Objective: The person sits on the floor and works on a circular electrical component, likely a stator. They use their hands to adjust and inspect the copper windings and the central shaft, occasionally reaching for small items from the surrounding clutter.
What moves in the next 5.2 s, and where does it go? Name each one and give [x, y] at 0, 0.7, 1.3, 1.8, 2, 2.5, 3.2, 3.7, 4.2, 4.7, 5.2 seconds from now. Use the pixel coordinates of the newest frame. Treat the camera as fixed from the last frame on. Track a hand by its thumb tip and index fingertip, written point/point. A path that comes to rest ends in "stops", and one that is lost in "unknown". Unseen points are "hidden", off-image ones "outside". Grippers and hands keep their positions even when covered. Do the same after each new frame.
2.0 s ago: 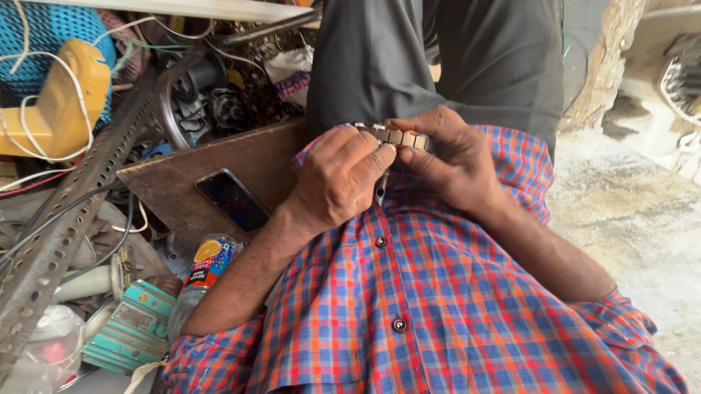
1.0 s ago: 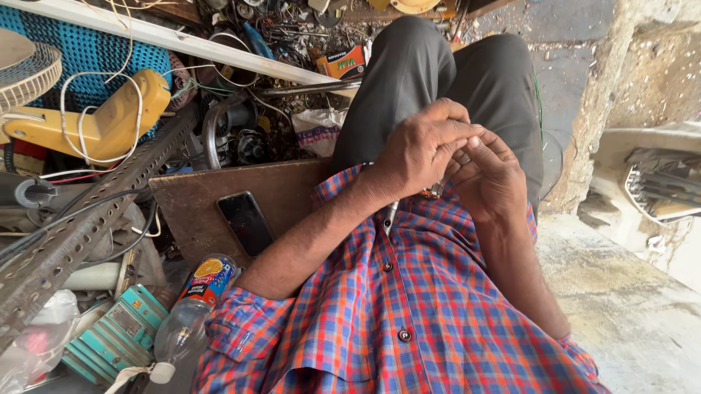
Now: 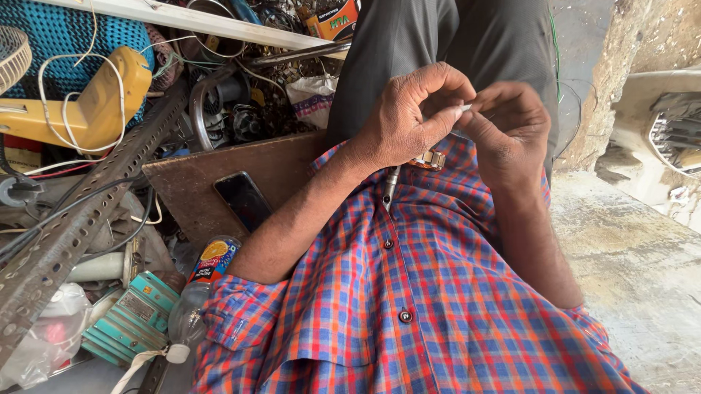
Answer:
small white insulation strip: [466, 107] [472, 104] [478, 102] [482, 103] [481, 103] [480, 104] [476, 111] [471, 111] [474, 114] [472, 115] [469, 111]
left hand: [459, 108]/[466, 97] [466, 106]/[465, 104] [475, 101]/[476, 93] [476, 101]/[479, 96] [481, 104]/[485, 100] [476, 101]/[479, 95] [475, 105]/[475, 72] [473, 101]/[472, 81] [471, 110]/[464, 87] [473, 111]/[462, 81] [468, 109]/[465, 76]
right hand: [465, 118]/[481, 102] [475, 118]/[503, 102] [481, 108]/[486, 98] [483, 108]/[502, 87] [484, 106]/[504, 89] [484, 114]/[491, 104] [480, 120]/[481, 110] [469, 122]/[472, 112] [475, 116]/[479, 111] [472, 117]/[478, 113] [468, 114]/[476, 113]

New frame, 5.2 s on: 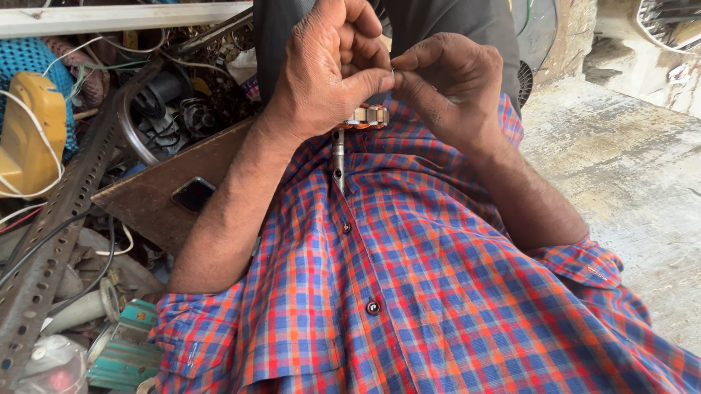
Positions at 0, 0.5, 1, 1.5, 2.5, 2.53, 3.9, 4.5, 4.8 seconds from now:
round stator with copper windings and shaft: [357, 117] [357, 117] [342, 116] [333, 112] [333, 109] stops
small white insulation strip: [392, 72] [391, 66] hidden hidden [325, 117] [327, 117] [336, 109] [334, 113] [340, 111]
left hand: [393, 69]/[374, 32] [388, 59]/[370, 32] [343, 20]/[354, 9] [313, 126]/[306, 119] [326, 122]/[323, 116] [328, 123]/[325, 117] [342, 118]/[337, 108] [329, 119]/[318, 90] [338, 116]/[323, 88]
right hand: [393, 76]/[401, 71] [396, 73]/[394, 65] [362, 123]/[362, 60] [350, 130]/[339, 94] [350, 124]/[343, 100] [350, 125]/[343, 100] [343, 119]/[347, 97] [342, 120]/[342, 86] [340, 123]/[345, 91]

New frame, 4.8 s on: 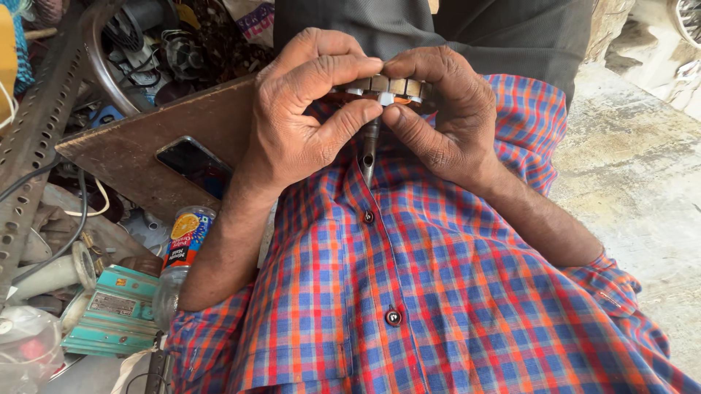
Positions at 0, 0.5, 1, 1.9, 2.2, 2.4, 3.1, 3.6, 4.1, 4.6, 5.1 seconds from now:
round stator with copper windings and shaft: [377, 90] [368, 89] [371, 94] [382, 135] [378, 94] [389, 53] [393, 74] [382, 73] [388, 78] [381, 120] [340, 96]
left hand: [383, 105]/[372, 67] [379, 88]/[368, 73] [369, 112]/[375, 98] [356, 157]/[366, 148] [362, 99]/[377, 60] [374, 64]/[392, 26] [394, 60]/[410, 59] [288, 93]/[284, 65] [370, 73]/[366, 73] [289, 159]/[357, 32] [405, 145]/[288, 40]
right hand: [382, 112]/[394, 73] [386, 95]/[387, 75] [382, 120]/[379, 75] [409, 187]/[427, 143] [399, 122]/[402, 77] [407, 80]/[410, 30] [402, 87]/[401, 33] [420, 55]/[409, 18] [434, 36]/[417, 12] [442, 63]/[414, 25] [408, 124]/[387, 63]

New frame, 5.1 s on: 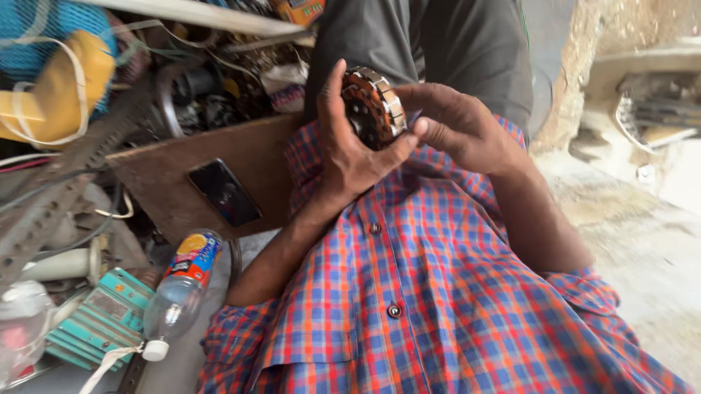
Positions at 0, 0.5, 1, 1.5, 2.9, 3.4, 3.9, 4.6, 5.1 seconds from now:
round stator with copper windings and shaft: [372, 108] [400, 131] [403, 130] [404, 135] [416, 122] [421, 131] [420, 134] [414, 132] [415, 129]
left hand: [418, 145]/[342, 67] [398, 119]/[410, 97] [405, 121]/[416, 100] [417, 128]/[423, 116] [429, 112]/[434, 107] [425, 110]/[427, 105] [435, 110]/[435, 108] [432, 108]/[431, 104] [429, 107]/[430, 101]
right hand: [420, 132]/[406, 92] [440, 134]/[425, 120] [441, 129]/[429, 124] [432, 128]/[429, 123] [454, 141]/[462, 108] [441, 154]/[444, 91] [449, 149]/[464, 80] [447, 146]/[467, 75] [459, 135]/[465, 69]

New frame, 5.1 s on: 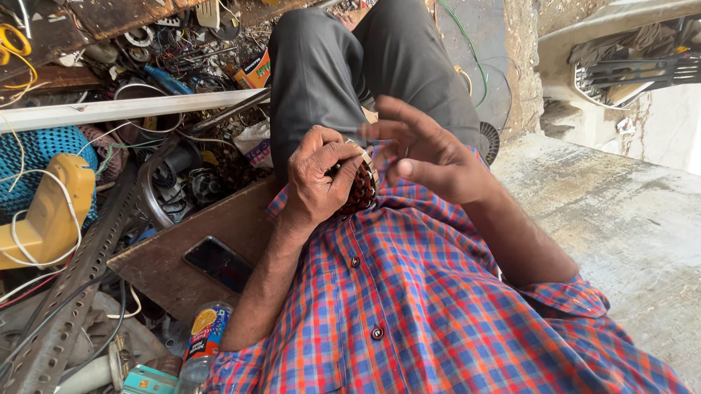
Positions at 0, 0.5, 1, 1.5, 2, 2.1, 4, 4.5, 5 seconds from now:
round stator with copper windings and shaft: [352, 180] [350, 178] [350, 181] [348, 176] [351, 169] [351, 173] [332, 182] [344, 178] [344, 178]
small white insulation strip: hidden hidden hidden hidden hidden hidden hidden [370, 84] [384, 105]
left hand: [358, 156]/[357, 152] [354, 154]/[355, 148] [351, 154]/[349, 151] [348, 154]/[351, 145] [366, 184]/[368, 157] [369, 192]/[376, 159] unknown
right hand: [385, 182]/[374, 124] [379, 179]/[364, 120] [381, 171]/[364, 111] [372, 155]/[372, 148] [377, 156]/[374, 150] [376, 157]/[373, 152] [350, 187]/[342, 136] [371, 141]/[367, 105] [395, 93]/[391, 87]

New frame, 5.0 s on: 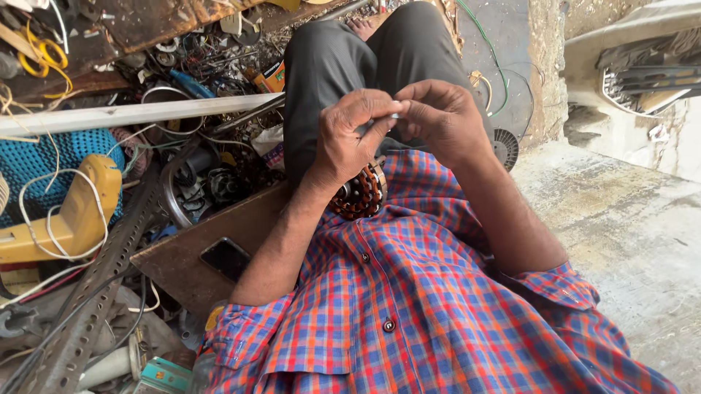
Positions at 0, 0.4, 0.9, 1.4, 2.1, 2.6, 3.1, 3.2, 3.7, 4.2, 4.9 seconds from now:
round stator with copper windings and shaft: [357, 189] [357, 189] [357, 189] [357, 189] [350, 181] [350, 168] [347, 165] [350, 168] [352, 176] [350, 177] [342, 185]
small white insulation strip: [394, 115] [394, 107] [393, 109] [391, 109] [381, 101] [352, 164] hidden hidden hidden hidden hidden
left hand: [393, 117]/[395, 105] [395, 117]/[391, 113] [390, 116]/[385, 115] [389, 112]/[381, 102] [373, 102]/[373, 97] [343, 166]/[344, 161] [362, 163]/[361, 156] [360, 161]/[360, 156] [359, 150]/[354, 145] [343, 146]/[340, 130] outside
right hand: [406, 103]/[402, 97] [401, 122]/[402, 110] [400, 118]/[401, 101] [400, 116]/[402, 104] [371, 162]/[369, 139] [371, 166]/[369, 152] [371, 167]/[370, 153] [372, 167]/[370, 152] [374, 168]/[371, 156] [377, 169]/[374, 158] [370, 180]/[364, 169]

